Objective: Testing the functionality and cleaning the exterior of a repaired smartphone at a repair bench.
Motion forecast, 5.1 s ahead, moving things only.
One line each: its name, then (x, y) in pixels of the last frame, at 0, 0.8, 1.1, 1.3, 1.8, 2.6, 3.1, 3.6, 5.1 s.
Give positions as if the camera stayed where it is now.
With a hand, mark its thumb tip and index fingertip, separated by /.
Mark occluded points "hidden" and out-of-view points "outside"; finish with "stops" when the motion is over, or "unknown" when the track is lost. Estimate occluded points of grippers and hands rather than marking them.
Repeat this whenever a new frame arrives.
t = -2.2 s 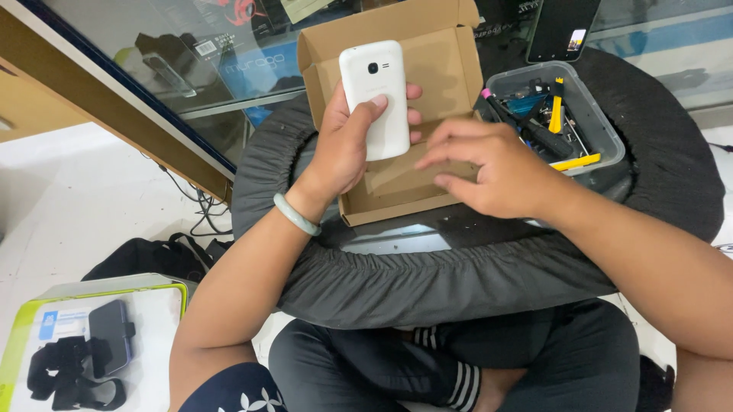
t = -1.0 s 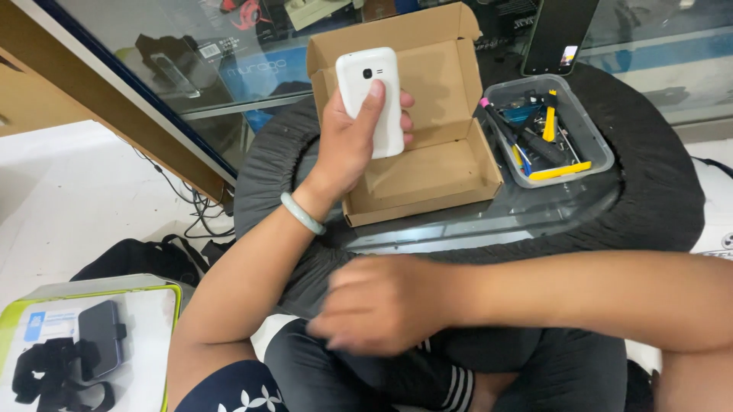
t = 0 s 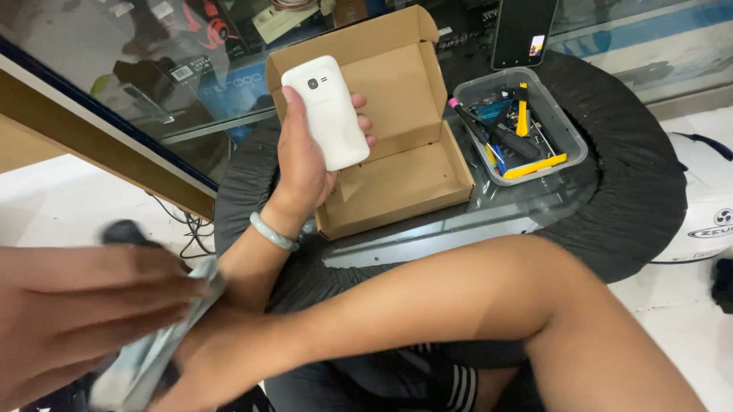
white smartphone: (326, 113) (301, 89) (314, 98) (320, 101) (338, 110) (373, 141) (390, 195) (365, 139) (372, 143)
light blue-grey cleaning cloth: (158, 341) (307, 163) (416, 77) (395, 124) (431, 163) stops
green spray bottle with black cap: hidden (399, 233) (399, 233) (399, 233) (399, 233) (435, 110) (420, 120) (443, 114) (429, 82)
open cardboard box: (372, 129) (372, 129) (372, 129) (372, 129) (372, 129) (337, 125) (390, 140) (390, 130) (390, 130)
left hand: (284, 89)/(334, 77) (264, 79)/(324, 70) (279, 83)/(323, 62) (293, 91)/(331, 69) (317, 95)/(336, 80) (349, 119)/(366, 108) (384, 160)/(401, 158) (346, 131)/(351, 110) (349, 112)/(344, 107)
right hand: outside (321, 180)/(298, 157) (409, 109)/(398, 106) (390, 156)/(411, 146) (411, 252)/(396, 228) (442, 82)/(417, 95) (430, 94)/(421, 87) (438, 77)/(419, 84) (412, 104)/(418, 52)

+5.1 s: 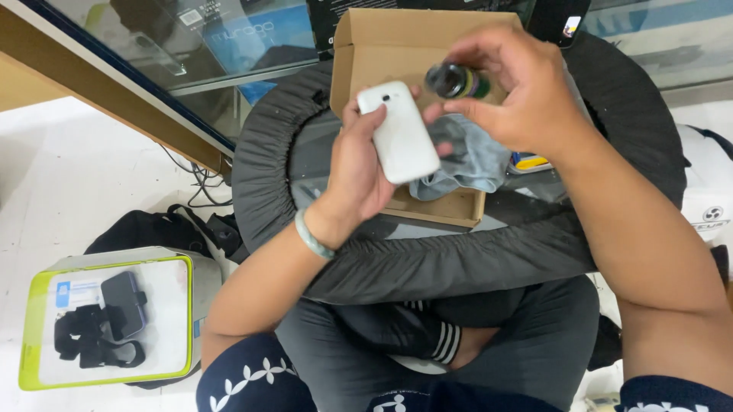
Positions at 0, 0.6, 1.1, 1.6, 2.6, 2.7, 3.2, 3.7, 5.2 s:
white smartphone: (399, 133) (413, 155) (410, 152) (405, 148) (391, 139) (391, 139) (390, 136) (376, 129) (382, 130)
green spray bottle with black cap: (464, 84) (435, 105) (435, 102) (451, 98) (575, 55) (604, 67) (621, 120) stops
left hand: (380, 102)/(374, 92) (344, 106)/(402, 103) (338, 105)/(398, 98) (336, 101)/(394, 103) (331, 101)/(373, 97) (332, 101)/(375, 95) (333, 100)/(367, 94) (315, 99)/(351, 86) (325, 101)/(355, 85)
right hand: (443, 100)/(456, 49) (437, 107)/(418, 123) (441, 99)/(419, 119) (451, 107)/(437, 83) (591, 32)/(602, 22) (629, 48)/(657, 35) (603, 121)/(639, 82) (428, 226)/(433, 192) (477, 117)/(521, 143)

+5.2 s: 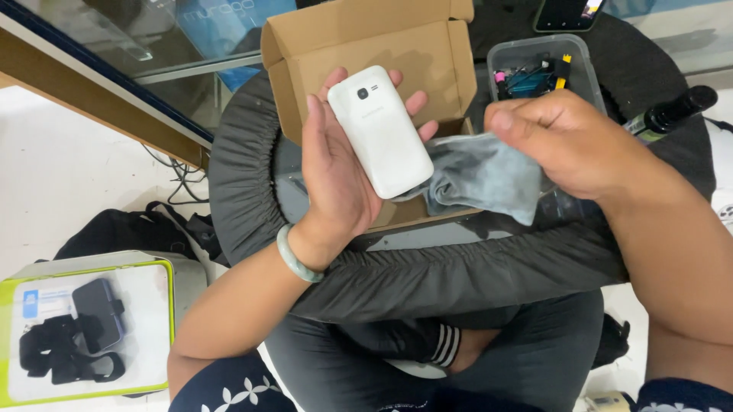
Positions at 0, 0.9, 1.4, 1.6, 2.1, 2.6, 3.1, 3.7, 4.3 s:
white smartphone: (380, 132) (392, 149) (393, 147) (378, 137) (381, 137) (368, 133) (363, 137) (370, 136) (388, 148)
light blue-grey cleaning cloth: (481, 174) (415, 134) (397, 135) (419, 135) (399, 123) (412, 150) (413, 145) (402, 158) (402, 163)
left hand: (312, 98)/(348, 78) (345, 114)/(375, 84) (347, 113)/(380, 86) (321, 108)/(352, 69) (327, 109)/(361, 73) (311, 104)/(341, 65) (303, 116)/(332, 68) (314, 109)/(348, 61) (331, 120)/(381, 75)
right hand: (492, 117)/(544, 148) (403, 194)/(416, 148) (385, 226)/(388, 147) (413, 216)/(414, 151) (383, 211)/(385, 136) (392, 238)/(396, 173) (407, 222)/(404, 158) (398, 208)/(403, 177) (393, 226)/(397, 142)

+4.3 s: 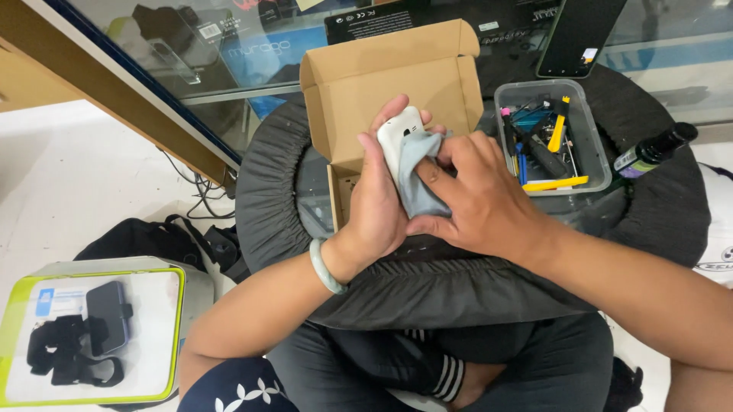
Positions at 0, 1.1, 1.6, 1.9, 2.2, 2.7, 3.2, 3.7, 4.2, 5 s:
white smartphone: (407, 162) (403, 163) (412, 173) (405, 156) (385, 152) (370, 140) (392, 148) (371, 140) (386, 144) (386, 140)
light blue-grey cleaning cloth: (420, 172) (429, 168) (420, 163) (408, 164) (406, 184) (407, 165) (408, 175) (418, 174) (417, 188) (430, 166)
left hand: (359, 134)/(404, 101) (352, 142)/(406, 103) (368, 139)/(426, 109) (356, 122)/(410, 94) (331, 114)/(372, 97) (311, 115)/(348, 91) (342, 117)/(377, 104) (308, 113)/(346, 90) (324, 115)/(372, 82) (341, 118)/(384, 78)
right hand: (407, 232)/(414, 159) (418, 230)/(428, 157) (406, 235)/(415, 141) (403, 222)/(401, 145) (393, 248)/(395, 182) (403, 207)/(403, 164) (394, 228)/(395, 195) (411, 210)/(415, 189) (412, 236)/(406, 204) (428, 190)/(429, 169)

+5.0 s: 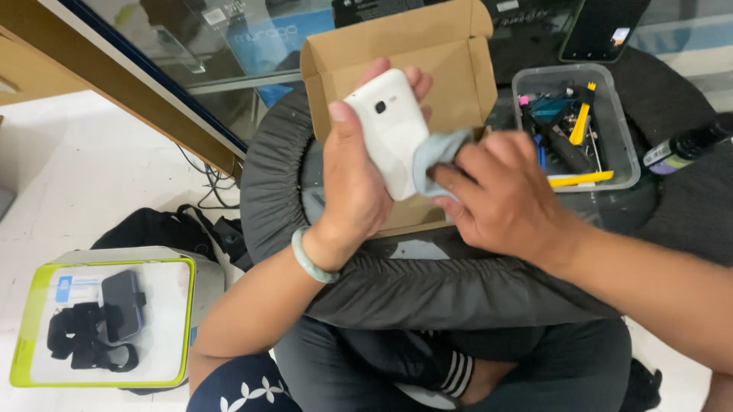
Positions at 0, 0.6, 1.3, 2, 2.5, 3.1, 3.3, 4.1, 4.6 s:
white smartphone: (392, 134) (421, 158) (425, 165) (424, 167) (428, 169) (422, 165) (434, 193) (424, 181) hidden
light blue-grey cleaning cloth: (439, 161) (448, 137) (453, 134) (453, 147) (461, 153) (437, 149) (437, 159) (434, 145) (438, 171)
left hand: (342, 111)/(391, 66) (387, 132)/(428, 107) (390, 145)/(428, 115) (386, 151)/(429, 116) (392, 154)/(435, 119) (384, 161)/(426, 105) (389, 190)/(445, 122) (395, 196)/(429, 103) (434, 227)/(412, 100)
right hand: (437, 187)/(438, 165) (441, 171)/(444, 133) (446, 169)/(449, 129) (448, 182)/(451, 152) (457, 188)/(460, 159) (424, 188)/(427, 164) (423, 209)/(421, 165) (447, 205)/(432, 136) (455, 224)/(435, 168)

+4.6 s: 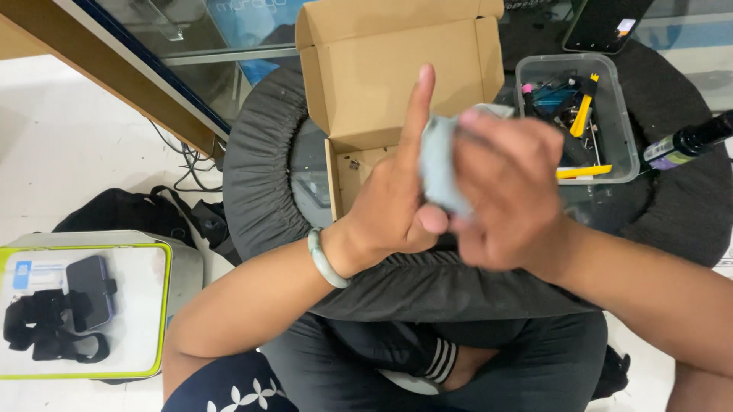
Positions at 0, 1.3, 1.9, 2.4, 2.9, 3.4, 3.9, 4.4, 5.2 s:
white smartphone: hidden (407, 141) (404, 136) (359, 105) (377, 134) (408, 148) (415, 149) (454, 124) (375, 98)
light blue-grey cleaning cloth: (444, 160) (422, 114) (412, 126) (415, 146) (414, 155) (428, 136) (431, 146) (491, 113) (465, 148)
left hand: (440, 221)/(417, 83) (372, 95)/(412, 67) (344, 99)/(412, 59) (283, 74)/(338, 51) (294, 115)/(374, 75) (368, 151)/(424, 83) (364, 159)/(421, 95) (439, 132)/(419, 59) (349, 66)/(342, 76)
right hand: (461, 218)/(440, 157) (416, 172)/(417, 95) (398, 194)/(389, 132) (403, 207)/(387, 165) (413, 217)/(404, 174) (422, 197)/(424, 115) (416, 195)/(426, 129) (490, 113)/(482, 102) (464, 147)/(450, 116)

